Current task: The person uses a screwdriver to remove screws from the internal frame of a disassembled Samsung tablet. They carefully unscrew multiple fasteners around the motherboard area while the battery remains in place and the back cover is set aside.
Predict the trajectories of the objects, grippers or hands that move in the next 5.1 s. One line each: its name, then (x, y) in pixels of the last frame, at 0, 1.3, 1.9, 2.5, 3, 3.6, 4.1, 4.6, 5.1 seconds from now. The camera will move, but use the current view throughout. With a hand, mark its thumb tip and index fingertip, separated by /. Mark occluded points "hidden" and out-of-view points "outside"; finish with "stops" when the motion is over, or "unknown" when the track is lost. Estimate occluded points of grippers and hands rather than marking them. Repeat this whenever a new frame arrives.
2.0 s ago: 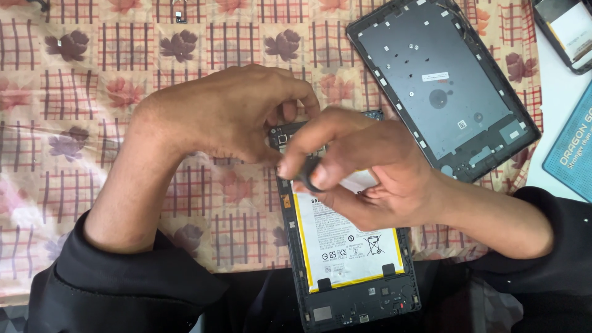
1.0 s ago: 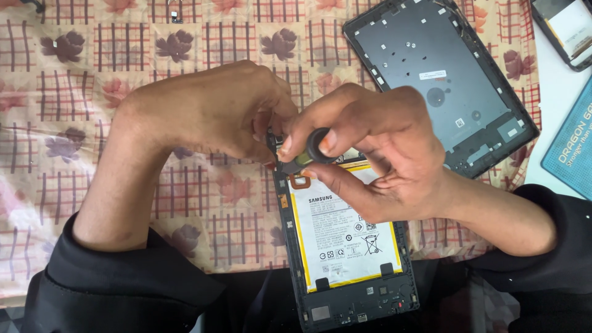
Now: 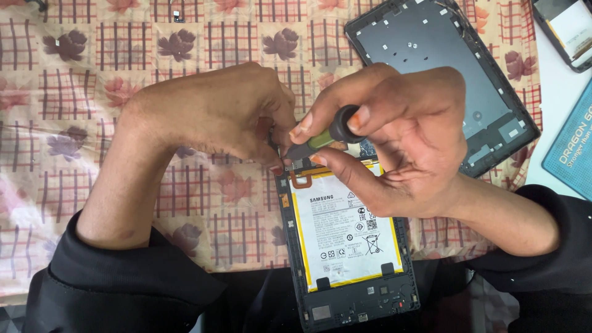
green and black screwdriver: (316, 142) (341, 101) (335, 113) (330, 125) (309, 115) (307, 110) (299, 111) (298, 111) (299, 117)
left hand: (278, 170)/(280, 149) (310, 176)/(298, 138) (270, 139)/(288, 115) (266, 122)/(284, 115) (263, 123)/(278, 110) (258, 121)/(276, 107) (268, 123)/(267, 112) (248, 123)/(255, 111) (268, 131)/(272, 111)
right hand: (327, 154)/(367, 108) (313, 133)/(316, 127) (451, 37)/(429, 21) (325, 152)/(364, 112) (301, 136)/(337, 99) (298, 129)/(343, 88) (290, 127)/(320, 88) (301, 121)/(326, 87) (305, 127)/(327, 101)

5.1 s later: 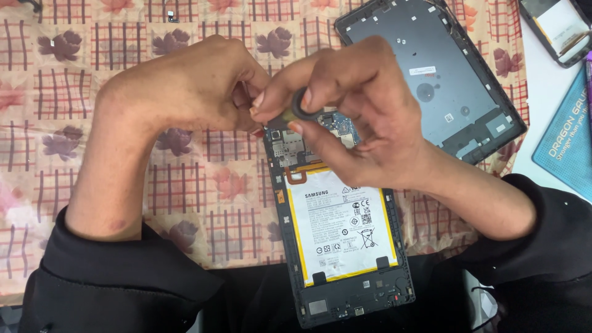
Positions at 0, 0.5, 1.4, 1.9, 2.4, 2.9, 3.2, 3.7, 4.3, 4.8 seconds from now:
green and black screwdriver: (290, 113) (310, 90) (385, 71) (441, 20) (478, 14) (376, 48) (359, 53) (350, 76) (362, 87) (439, 24)
left hand: (261, 131)/(265, 111) (261, 131)/(265, 118) (316, 89)/(314, 75) (320, 97)/(318, 85) (304, 108)/(297, 107) (301, 117)/(299, 118) (295, 127)/(305, 118) (281, 108)/(304, 104) (318, 112)/(313, 110) (338, 165)/(332, 136)
right hand: (296, 123)/(316, 96) (318, 92)/(355, 47) (327, 85)/(330, 27) (396, 48)/(402, 13) (451, 27)/(437, 11) (371, 52)/(389, 24) (354, 54)/(378, 0) (339, 75)/outside (372, 109)/(376, 28) (450, 48)/outside

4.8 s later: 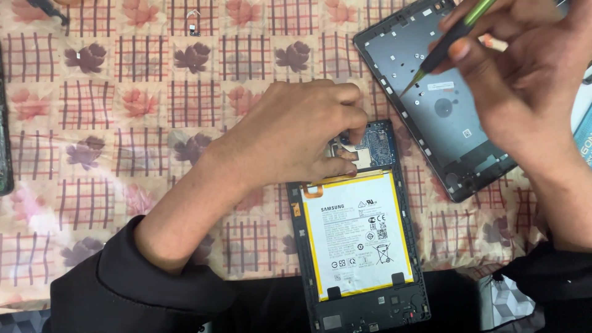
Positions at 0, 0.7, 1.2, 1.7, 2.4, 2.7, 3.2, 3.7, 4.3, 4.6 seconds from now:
green and black screwdriver: (460, 31) (472, 31) (455, 38) (431, 55) stops
tiny silver screw: hidden (416, 103) (393, 106) (383, 129) (385, 128) (387, 129) hidden hidden hidden hidden
left hand: (352, 170)/(347, 141) (349, 172)/(344, 138) (358, 143)/(354, 122) (353, 126)/(362, 113) (353, 135)/(360, 125) (345, 132)/(369, 122) (344, 139)/(370, 126) (346, 137)/(367, 125) stops
right hand: (469, 54)/outside (481, 48)/(528, 4) (457, 51)/outside (424, 65)/outside (433, 66)/outside (434, 67)/outside (439, 63)/(484, 7) (433, 67)/(481, 7) (437, 68)/(486, 11) (440, 68)/(487, 14)

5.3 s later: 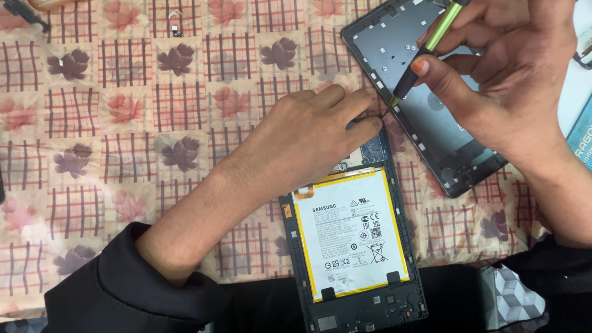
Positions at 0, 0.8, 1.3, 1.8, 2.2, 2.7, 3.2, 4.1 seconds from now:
green and black screwdriver: (428, 49) (429, 48) (431, 58) (441, 90) (423, 88) (427, 89) (431, 100) (477, 14)
left hand: (347, 134)/(366, 121) (341, 137)/(364, 121) (343, 134)/(363, 121) (340, 134)/(362, 121) (340, 134)/(362, 120) (340, 133)/(359, 121) (339, 132)/(358, 122) (336, 129)/(353, 117)
right hand: (435, 63)/(485, 0) (438, 61)/outside (433, 74)/outside (420, 103)/(498, 45) (418, 111)/(485, 39) (421, 108)/(486, 44) (404, 116)/(485, 56) (461, 42)/(475, 20)

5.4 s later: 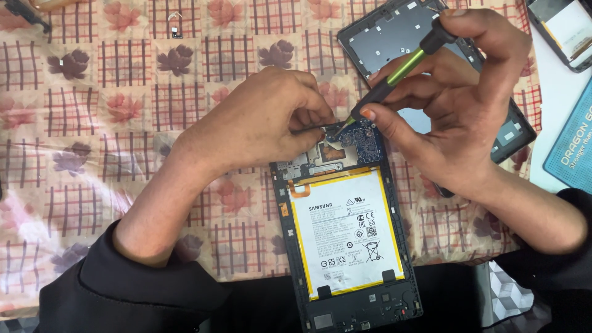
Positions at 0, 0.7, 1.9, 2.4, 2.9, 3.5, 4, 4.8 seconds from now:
green and black screwdriver: (394, 79) (391, 86) (356, 123) (351, 123) (350, 123) (350, 125) outside (446, 5)
right hand: (376, 104)/(459, 27) (374, 112)/(440, 30) (344, 145)/(380, 101) (334, 155)/(377, 110) (340, 141)/(375, 105) (339, 145)/(379, 99) (456, 15)/outside (463, 17)/outside

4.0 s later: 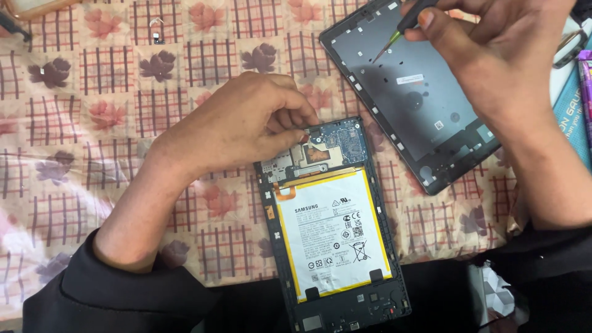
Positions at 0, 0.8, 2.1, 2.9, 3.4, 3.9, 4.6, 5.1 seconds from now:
green and black screwdriver: (427, 3) (424, 10) (370, 89) (371, 93) (368, 110) (378, 153) (396, 145) (390, 148)
tiny silver screw: (385, 50) (389, 52) (343, 163) (343, 162) (341, 162) hidden hidden hidden
left hand: (300, 136)/(312, 125) (296, 134)/(312, 124) (318, 144)/(308, 128) (317, 140)/(304, 128) (316, 141)/(305, 126) (314, 140)/(306, 122) (303, 150)/(299, 126) (280, 156)/(280, 133)
right hand: (434, 21)/outside (442, 22)/outside (359, 120)/(389, 25) (365, 124)/(392, 34) (368, 142)/(386, 69) (400, 160)/(404, 134) (380, 173)/(414, 122) (384, 175)/(408, 135)

